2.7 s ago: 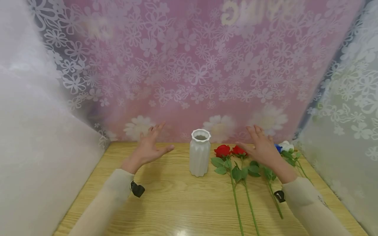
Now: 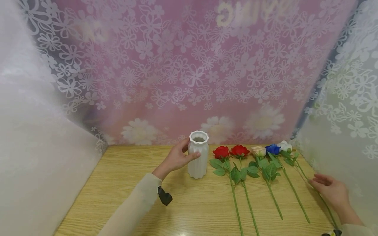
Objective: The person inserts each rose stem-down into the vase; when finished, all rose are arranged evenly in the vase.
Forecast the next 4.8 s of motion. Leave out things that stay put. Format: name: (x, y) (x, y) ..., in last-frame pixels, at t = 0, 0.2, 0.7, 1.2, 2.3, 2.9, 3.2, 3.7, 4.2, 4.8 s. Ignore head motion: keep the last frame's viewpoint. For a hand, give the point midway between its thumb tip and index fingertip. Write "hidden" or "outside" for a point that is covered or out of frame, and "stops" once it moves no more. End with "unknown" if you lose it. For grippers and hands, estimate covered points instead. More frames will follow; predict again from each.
white rose: (293, 159) (293, 159) (293, 159) hidden (270, 131) (254, 122) (253, 116) (239, 109) (240, 103) (253, 101)

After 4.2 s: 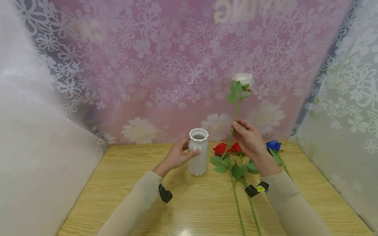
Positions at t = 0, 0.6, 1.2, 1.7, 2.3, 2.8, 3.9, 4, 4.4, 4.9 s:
white rose: (239, 100) (252, 98) (238, 96) (230, 90) (217, 98) (212, 100) (207, 120) stops
right hand: (238, 122) (238, 111) (226, 114) (221, 113) (212, 120) (210, 123) (210, 125) (213, 125) (239, 126) (269, 134)

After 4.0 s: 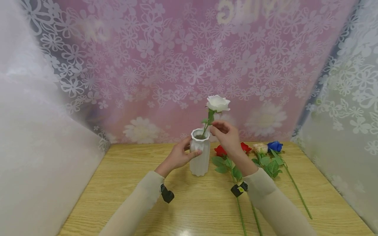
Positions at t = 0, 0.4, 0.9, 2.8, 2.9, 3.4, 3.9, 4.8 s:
blue rose: (282, 159) (282, 159) (282, 159) (282, 159) (282, 159) (284, 159) (284, 158) (282, 138)
right hand: (215, 126) (240, 127) (270, 134) (294, 170) (297, 171) (296, 174) (294, 173) (277, 151)

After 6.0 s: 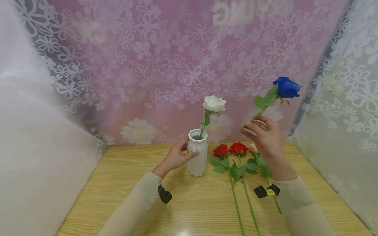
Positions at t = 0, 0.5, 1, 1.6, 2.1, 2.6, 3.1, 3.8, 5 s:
blue rose: (268, 104) (263, 101) (254, 103) (234, 104) (209, 106) (195, 109) (192, 114) (188, 125) (188, 126)
right hand: (253, 120) (245, 115) (237, 118) (224, 119) (210, 123) (204, 126) (203, 128) (202, 129) (256, 134)

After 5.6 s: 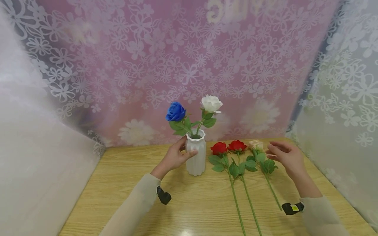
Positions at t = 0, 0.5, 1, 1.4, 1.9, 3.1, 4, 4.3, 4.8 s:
peach rose: (262, 162) (262, 162) (262, 162) (262, 162) (262, 162) (252, 145) (232, 123) (229, 111) (224, 98)
right hand: (273, 144) (276, 156) (274, 165) (271, 170) (268, 171) (261, 155) (235, 137) (228, 129) (217, 115)

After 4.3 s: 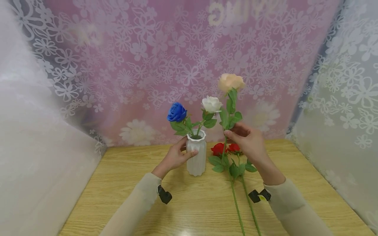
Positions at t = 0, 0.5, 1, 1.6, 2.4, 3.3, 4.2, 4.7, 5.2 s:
peach rose: (229, 111) (224, 99) (233, 100) (225, 108) (216, 113) (212, 117) (208, 120) (205, 120) (203, 122)
right hand: (228, 129) (218, 116) (223, 111) (217, 122) (213, 122) (210, 129) (209, 128) (208, 125) (206, 127)

